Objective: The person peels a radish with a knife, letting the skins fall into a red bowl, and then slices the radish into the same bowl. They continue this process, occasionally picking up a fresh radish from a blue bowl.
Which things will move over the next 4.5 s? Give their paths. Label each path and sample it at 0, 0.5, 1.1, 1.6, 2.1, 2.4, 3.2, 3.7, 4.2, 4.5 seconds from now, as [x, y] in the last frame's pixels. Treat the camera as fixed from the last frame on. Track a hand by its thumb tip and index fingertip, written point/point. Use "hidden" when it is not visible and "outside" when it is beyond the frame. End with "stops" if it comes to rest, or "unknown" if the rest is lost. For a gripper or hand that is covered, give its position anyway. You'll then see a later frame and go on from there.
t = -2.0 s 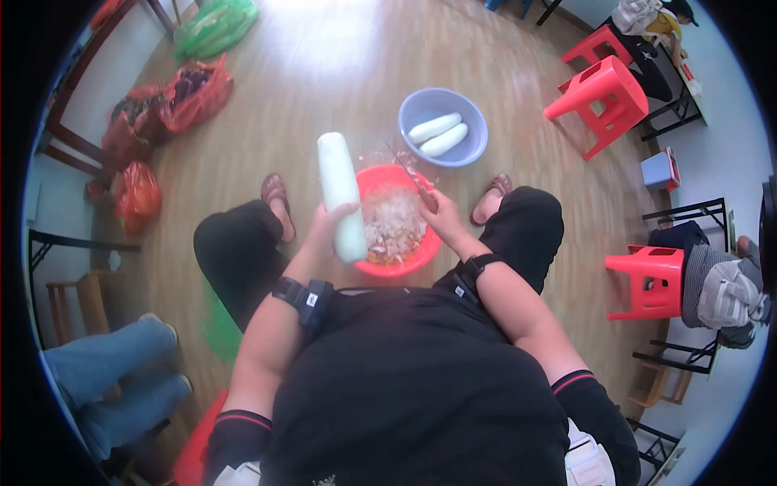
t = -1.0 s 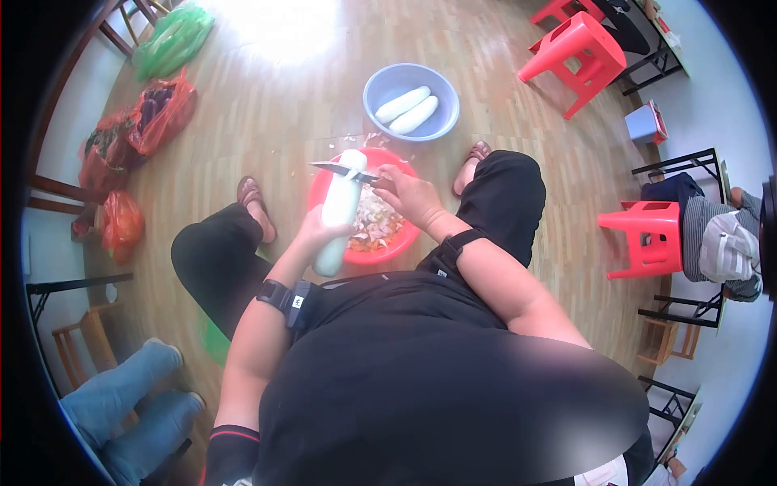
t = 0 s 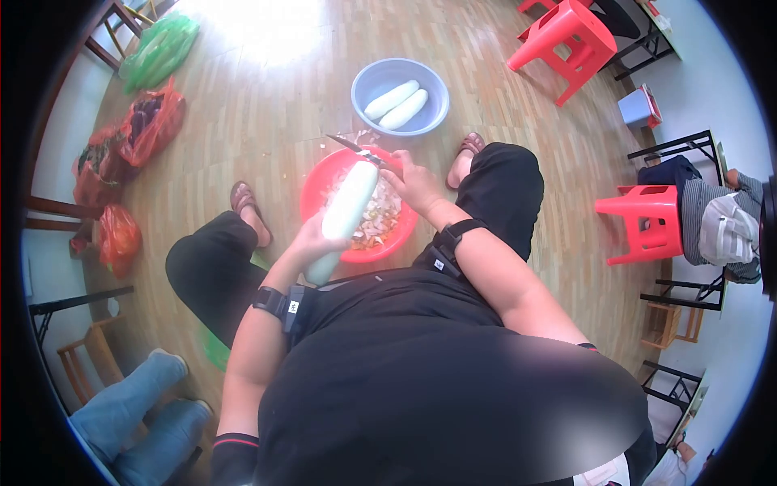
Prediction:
knife with a brown handle: [368, 156] [365, 156] [348, 173] [348, 172] [368, 157] [341, 182] [343, 184] [345, 180] [361, 172] [364, 171]
left hand: [346, 244]/[340, 218] [347, 242]/[340, 219] [347, 240]/[342, 219] [345, 241]/[339, 219] [344, 243]/[336, 213] [343, 243]/[331, 214] [339, 239]/[321, 221] stops
right hand: [382, 172]/[394, 154] [380, 172]/[392, 153] [369, 192]/[377, 167] [369, 188]/[377, 163] [379, 175]/[392, 153] [364, 196]/[368, 166] [363, 198]/[370, 172] [365, 193]/[371, 167] [373, 187]/[379, 161] [378, 182]/[391, 162]

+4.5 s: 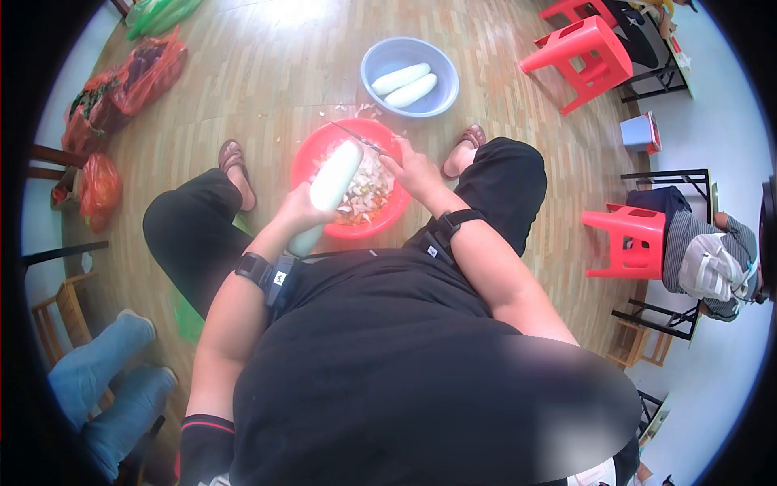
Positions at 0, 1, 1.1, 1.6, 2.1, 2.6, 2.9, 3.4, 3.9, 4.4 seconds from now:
long white radish: [327, 193] [324, 182] [325, 181] [326, 178] [326, 177] [329, 177] [330, 178] [331, 178] [335, 179] [337, 180]
knife with a brown handle: [368, 143] [333, 165] [325, 172] [323, 178] [328, 176] [325, 180] [328, 175] [332, 170] [338, 166] [344, 155]
left hand: [332, 216]/[314, 193] [334, 193]/[333, 187] [335, 192]/[335, 185] [336, 191]/[335, 185] [334, 190]/[335, 185] [336, 195]/[336, 185] [338, 192]/[340, 184] [337, 193]/[340, 184] [340, 197]/[341, 183] [342, 199]/[343, 186]
right hand: [382, 158]/[398, 139] [355, 180]/[360, 153] [351, 185]/[354, 156] [350, 190]/[352, 154] [353, 188]/[355, 153] [351, 193]/[349, 154] [354, 189]/[355, 150] [356, 184]/[359, 143] [360, 181]/[367, 143] [367, 171]/[377, 134]

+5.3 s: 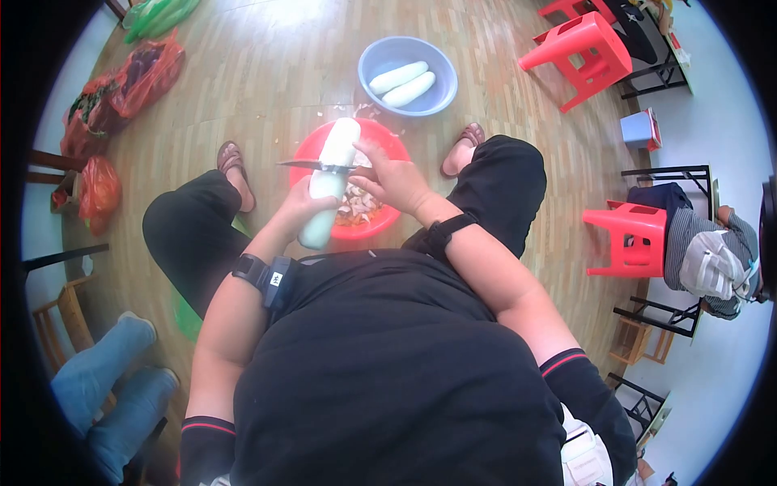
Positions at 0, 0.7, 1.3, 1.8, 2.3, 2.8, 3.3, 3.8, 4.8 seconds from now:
knife with a brown handle: [331, 168] [354, 143] [328, 173] [350, 148] [327, 174] [338, 159] [341, 156] [368, 125] [340, 160]
right hand: [356, 181]/[359, 144] [373, 159]/[385, 125] [352, 185]/[354, 146] [366, 166]/[379, 130] [351, 183]/[354, 144] [358, 174]/[368, 137] [364, 171]/[376, 134] [384, 149]/[404, 119] [362, 173]/[372, 134]

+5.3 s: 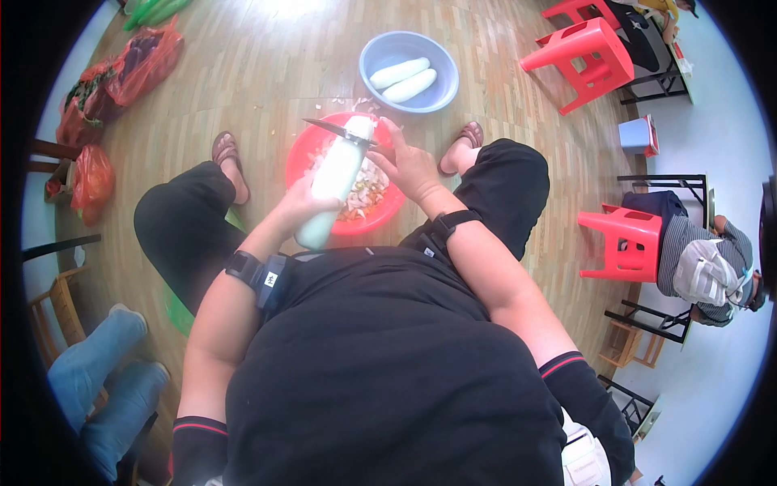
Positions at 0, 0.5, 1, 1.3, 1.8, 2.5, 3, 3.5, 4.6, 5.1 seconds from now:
long white radish: [335, 181] [336, 182] [334, 181] [329, 175] [323, 168] [326, 165] [329, 169] stops
knife with a brown handle: [352, 139] [351, 139] [369, 117] [333, 153] [322, 157] [322, 161] [341, 144] [348, 140] [319, 169] [338, 149]
left hand: [341, 206]/[336, 183] [340, 210]/[340, 182] [339, 208]/[338, 180] [336, 197]/[335, 178] [331, 185]/[334, 171] [331, 184]/[334, 169] [331, 188]/[335, 174] [330, 190]/[336, 178] stops
right hand: [371, 157]/[386, 120] [371, 157]/[386, 117] [386, 142]/[407, 118] [357, 170]/[368, 130] [349, 175]/[357, 134] [349, 178]/[358, 131] [362, 162]/[375, 120] [368, 157]/[382, 117] [348, 182]/[352, 137] [359, 167]/[373, 126]

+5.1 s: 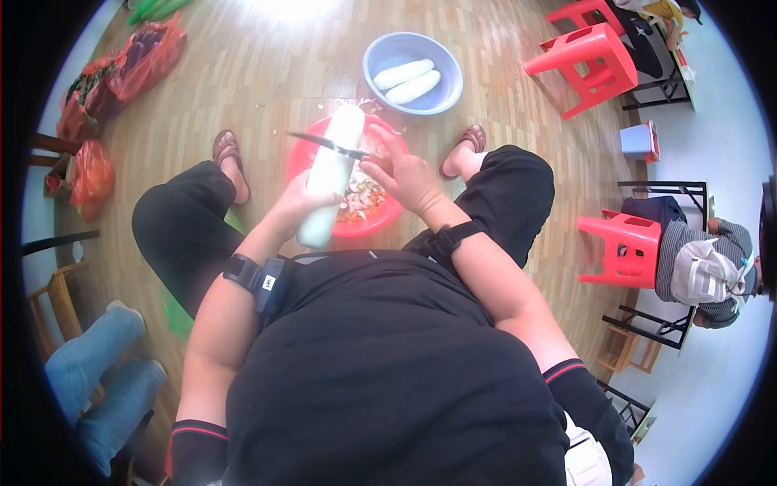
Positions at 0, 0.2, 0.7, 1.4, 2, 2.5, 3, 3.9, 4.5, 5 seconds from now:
knife with a brown handle: [342, 151] [324, 170] [333, 160] [342, 150] [358, 137] [354, 141] [380, 129] [373, 151] [341, 148] [387, 134]
left hand: [338, 196]/[337, 180] [335, 197]/[334, 178] [339, 199]/[339, 176] [339, 202]/[338, 177] [340, 205]/[339, 180] [341, 208]/[340, 181] [340, 213]/[339, 188] [330, 204]/[326, 190] [330, 195]/[321, 186] [335, 191]/[330, 179]
right hand: [363, 169]/[378, 128] [353, 182]/[360, 139] [356, 177]/[369, 131] [363, 169]/[381, 125] [377, 158]/[396, 119] [372, 158]/[392, 119] [394, 149]/[414, 125] [369, 161]/[379, 147] [355, 165]/[368, 132] [389, 165]/[397, 162]

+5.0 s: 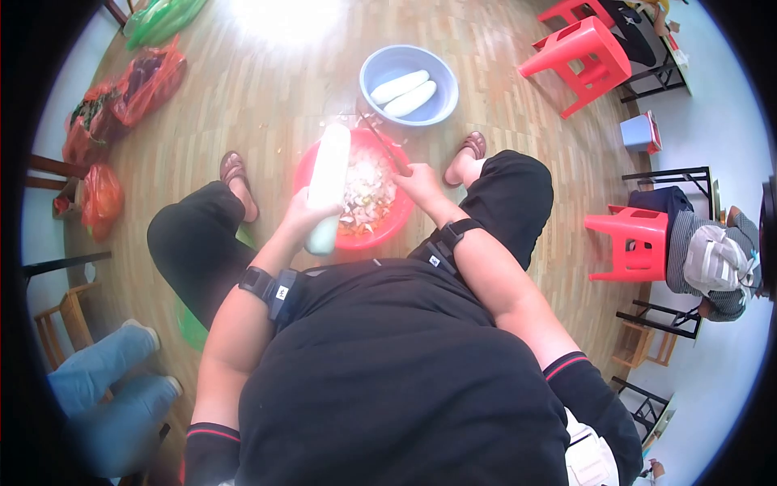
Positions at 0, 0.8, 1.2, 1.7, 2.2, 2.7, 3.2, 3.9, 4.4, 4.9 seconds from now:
long white radish: [328, 187] [355, 177] [341, 169] [339, 161] [328, 160] [327, 165] [326, 166] [335, 170] [335, 165] [333, 182]
knife with a brown handle: [386, 148] [386, 124] [383, 133] [354, 166] [343, 177] [343, 177] [343, 177] [343, 177] [344, 172] [403, 158]
left hand: [339, 207]/[333, 195] [365, 197]/[363, 185] [347, 190]/[354, 176] [347, 190]/[352, 165] [340, 185]/[339, 155] [338, 187]/[336, 161] [337, 191]/[336, 162] [347, 200]/[344, 162] [347, 192]/[345, 163] [348, 192]/[343, 182]
right hand: [390, 178]/[397, 174] [377, 140]/[376, 160] [378, 147]/[383, 149] [357, 194]/[364, 151] [694, 297]/[684, 119] unknown

